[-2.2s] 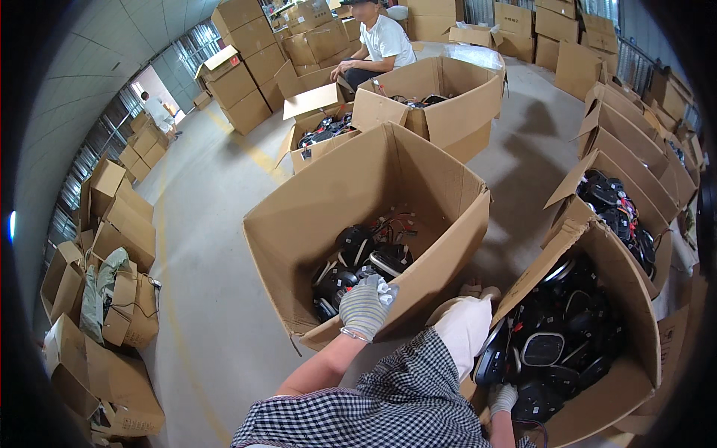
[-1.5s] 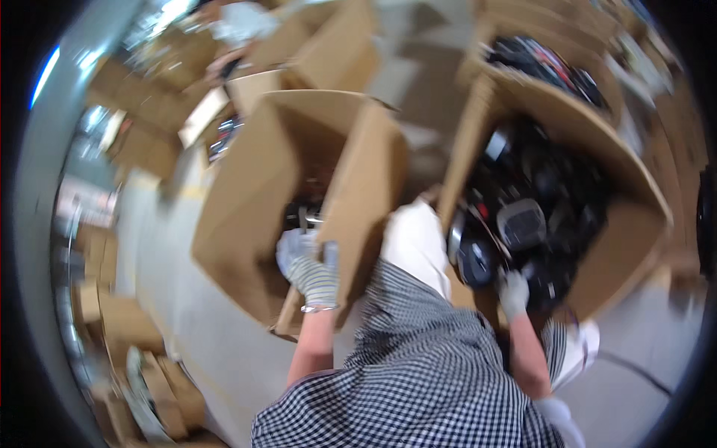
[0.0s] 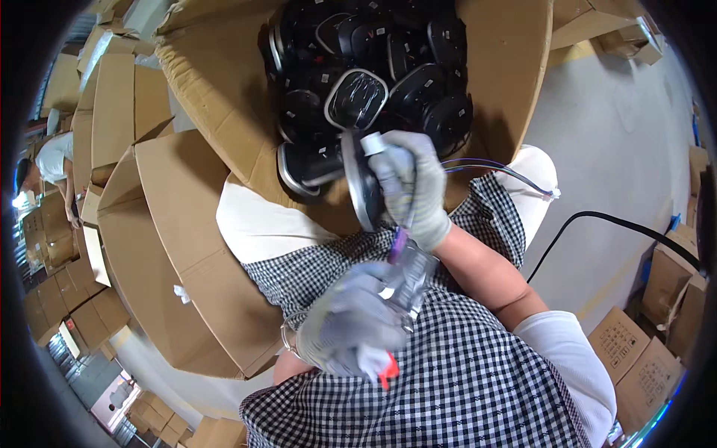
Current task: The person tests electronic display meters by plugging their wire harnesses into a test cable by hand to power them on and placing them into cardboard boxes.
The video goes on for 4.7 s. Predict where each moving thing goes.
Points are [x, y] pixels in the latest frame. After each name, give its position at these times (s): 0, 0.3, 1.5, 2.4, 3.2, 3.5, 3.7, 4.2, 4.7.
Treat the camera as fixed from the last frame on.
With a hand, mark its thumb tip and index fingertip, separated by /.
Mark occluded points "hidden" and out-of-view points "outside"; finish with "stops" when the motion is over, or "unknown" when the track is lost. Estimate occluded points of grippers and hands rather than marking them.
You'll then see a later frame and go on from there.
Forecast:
test cable with white plug: [375, 146] [460, 194] [428, 228] [402, 187] [371, 229] [359, 247] [368, 218] [360, 241] [358, 258]
bunch of black display meters with wire harnesses: [314, 168] [324, 164] [322, 168] [327, 175] [323, 189] [331, 182] [338, 179] [342, 178] [346, 181]
black display meter with silver rim: [364, 179] [395, 156] [382, 176] [374, 187] [376, 199] [382, 185] [385, 182] [388, 180] [392, 186]
left hand: [372, 344]/[389, 318] [387, 272]/[396, 265] [335, 252]/[344, 248] [375, 246]/[370, 232] [350, 233]/[336, 202] [334, 233]/[337, 209] [348, 241]/[341, 218] [349, 255]/[349, 224] [364, 269]/[364, 243]
right hand: [378, 163]/[382, 150] [398, 207]/[397, 193] [359, 254]/[354, 255] [404, 190]/[407, 199] [368, 249]/[367, 239] [367, 245]/[367, 240] [377, 221]/[374, 240] [370, 238]/[364, 250] [364, 254]/[360, 263]

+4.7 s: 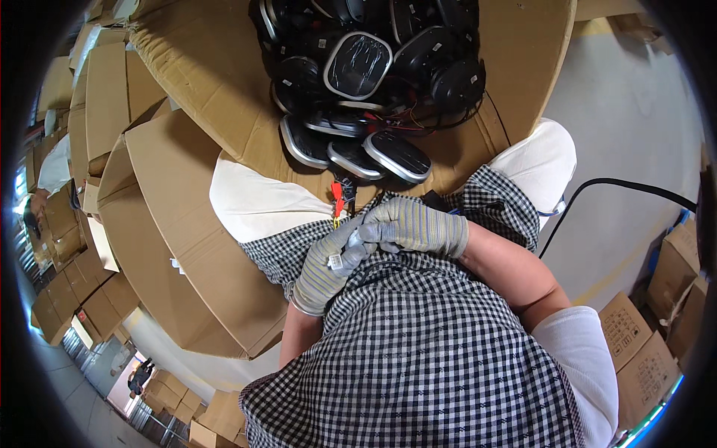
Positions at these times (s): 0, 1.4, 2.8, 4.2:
test cable with white plug: [358, 236] [360, 93] hidden [373, 237]
bunch of black display meters with wire harnesses: [345, 152] [318, 147] [339, 172] [348, 148]
black display meter with silver rim: [397, 157] [346, 150] hidden hidden
black display meter with silver rim: hidden [382, 144] [358, 152] [389, 141]
left hand: [366, 248]/[366, 219] [295, 228]/[309, 203] [375, 219]/[381, 207] [349, 242]/[351, 242]
right hand: [366, 232]/[362, 242] [375, 112]/[366, 110] [387, 215]/[398, 212] [365, 240]/[372, 246]

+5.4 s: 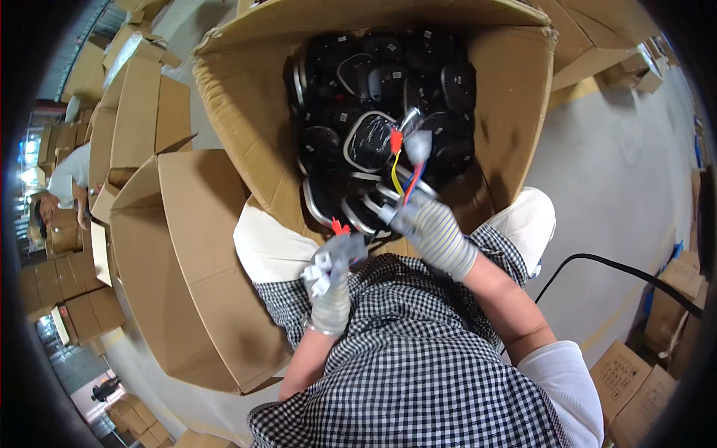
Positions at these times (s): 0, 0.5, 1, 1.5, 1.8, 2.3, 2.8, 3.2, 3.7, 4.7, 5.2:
test cable with white plug: [388, 213] [445, 254] [389, 260] [364, 281] [363, 278] [392, 236] [422, 190] [445, 154] [386, 265] [381, 274] [379, 273]
bunch of black display meters with wire harnesses: [353, 207] [359, 208] [364, 209] [372, 213] [378, 211] [373, 212] [368, 219] [369, 205] [367, 200] [379, 203] [380, 202]
black display meter with silver rim: [379, 208] [400, 201] [400, 203] [400, 218] [399, 217] [393, 217] [389, 223] [400, 204] hidden hidden hidden
black display meter with silver rim: [412, 181] [409, 183] [411, 186] [426, 228] [422, 226] [417, 225] [413, 231] [420, 203] [421, 191] [412, 199] [411, 199]
black display meter with silver rim: hidden hidden hidden hidden hidden hidden hidden [447, 185] [459, 215] [446, 215] [446, 216]
left hand: [342, 256]/[343, 246] [378, 257]/[384, 231] [386, 269]/[381, 251] [367, 294]/[369, 283] [368, 291]/[359, 284] [354, 299]/[349, 284] [343, 306]/[340, 294] [355, 289]/[356, 277] [367, 227]/[370, 217] [370, 283]/[370, 271] [366, 281]/[367, 270]
right hand: [400, 218]/[401, 217] [384, 256]/[383, 252] [399, 256]/[400, 274] [361, 280]/[367, 288] [361, 280]/[363, 287] [373, 264]/[370, 268] [411, 208]/[417, 203] [443, 165]/[442, 165] [389, 268]/[401, 263] [384, 278]/[386, 291] [382, 276]/[382, 290]

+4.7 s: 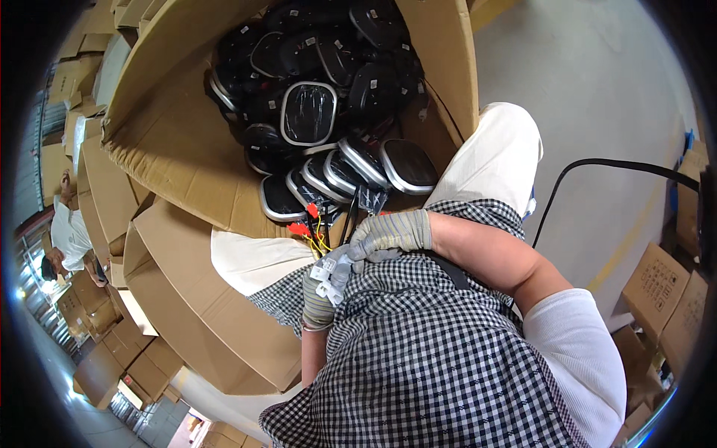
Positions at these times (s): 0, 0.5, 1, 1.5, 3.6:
test cable with white plug: [352, 253] [349, 252] [396, 100] hidden hidden
bunch of black display meters with wire harnesses: [330, 179] [332, 177] [327, 198] [327, 198] [289, 217]
black display meter with silver rim: [364, 161] [364, 161] [349, 185] [354, 187] hidden
black display meter with silver rim: [408, 166] [409, 166] [392, 198] [395, 200] hidden
left hand: [348, 263]/[346, 249] [343, 261]/[343, 249] [259, 293]/[255, 270] [288, 303]/[288, 275] [351, 223]/[352, 219]
right hand: [354, 257]/[362, 268] [351, 255]/[360, 267] [386, 108]/[390, 111] [397, 155]/[404, 153] [367, 212]/[388, 226]

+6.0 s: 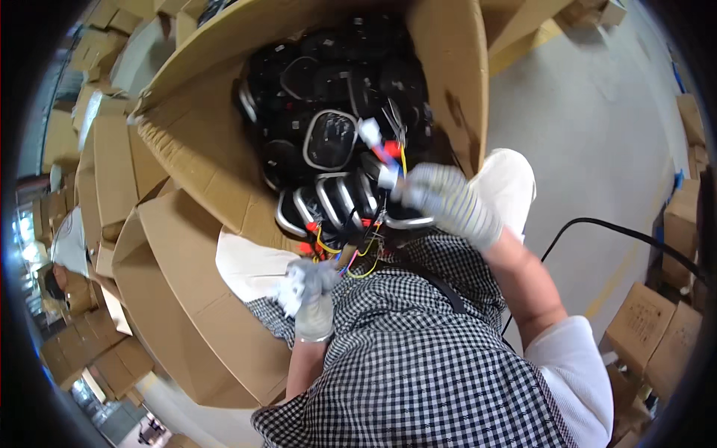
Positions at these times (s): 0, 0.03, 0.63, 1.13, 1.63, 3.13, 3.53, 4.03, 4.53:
test cable with white plug: [388, 177] [377, 200] [373, 221] [342, 252] [349, 260] [382, 140] [390, 108] [341, 269] [337, 236]
bunch of black display meters with wire harnesses: [342, 202] [337, 206] [319, 204] [329, 203] [336, 199] [343, 224] [344, 219] [321, 202] [321, 197]
black display meter with silver rim: [411, 217] [411, 217] [412, 218] [413, 218] [416, 216] [388, 257] [387, 245] [376, 233] hidden
black display meter with silver rim: [387, 168] [386, 175] [389, 180] [392, 178] [399, 179] [306, 200] [312, 197] [317, 182] [322, 180]
black display meter with silver rim: hidden hidden hidden hidden hidden hidden [393, 156] [377, 183] [385, 181]
left hand: [310, 282]/[315, 274] [315, 267]/[321, 262] [312, 257]/[318, 241] [330, 259]/[324, 243] [346, 262]/[349, 254] [237, 312]/[245, 300] [288, 296]/[283, 281] [298, 244]/[305, 221] [325, 253]/[315, 235]
right hand: [406, 188]/[403, 184] [396, 210]/[393, 203] [377, 246]/[372, 236] [355, 247]/[354, 268] [354, 258]/[361, 277] [396, 159]/[396, 157] [389, 134]/[385, 137] [366, 273]/[363, 266] [349, 252]/[347, 258]

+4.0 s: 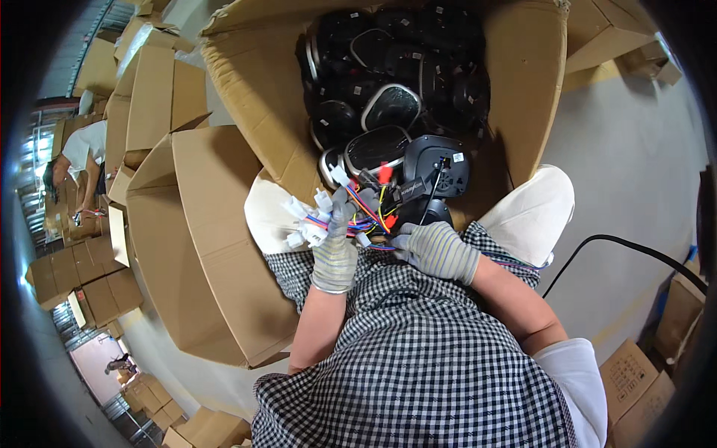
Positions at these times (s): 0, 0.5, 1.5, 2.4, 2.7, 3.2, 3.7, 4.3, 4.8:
test cable with white plug: [375, 244] [391, 206] [414, 250] [399, 255] [474, 132] hidden hidden [470, 135] [486, 145]
bunch of black display meters with wire harnesses: [375, 170] [374, 167] [380, 176] [389, 170] [383, 176] [395, 173] [407, 194] [389, 168] [394, 172]
black display meter with silver rim: [423, 215] hidden hidden [423, 222] [416, 228] [426, 228] [429, 231] [424, 226] [434, 226]
black display meter with silver rim: [376, 149] [379, 150] [380, 153] [384, 151] [378, 157] [388, 158] [387, 156] [386, 155] [396, 151]
black display meter with silver rim: [436, 166] [442, 167] [448, 169] [337, 158] [328, 161] [341, 156] [340, 155] [339, 152] [346, 147]
black display meter with silver rim: hidden hidden hidden hidden hidden hidden hidden [483, 124] [516, 148]
left hand: [345, 205]/[351, 187] [365, 223]/[357, 204] [381, 257]/[390, 231] [381, 260]/[385, 241] [347, 267]/[343, 255] [347, 260]/[345, 256] [364, 262]/[361, 249] [367, 244]/[371, 242] [405, 228]/[398, 216]
right hand: [400, 253]/[397, 246] [401, 225]/[394, 232] [417, 209]/[425, 196] [410, 266]/[417, 260] [475, 143]/[474, 150] [470, 159]/[473, 162] [472, 145]/[480, 135] [483, 153]/[476, 154] [503, 186]/[477, 174]

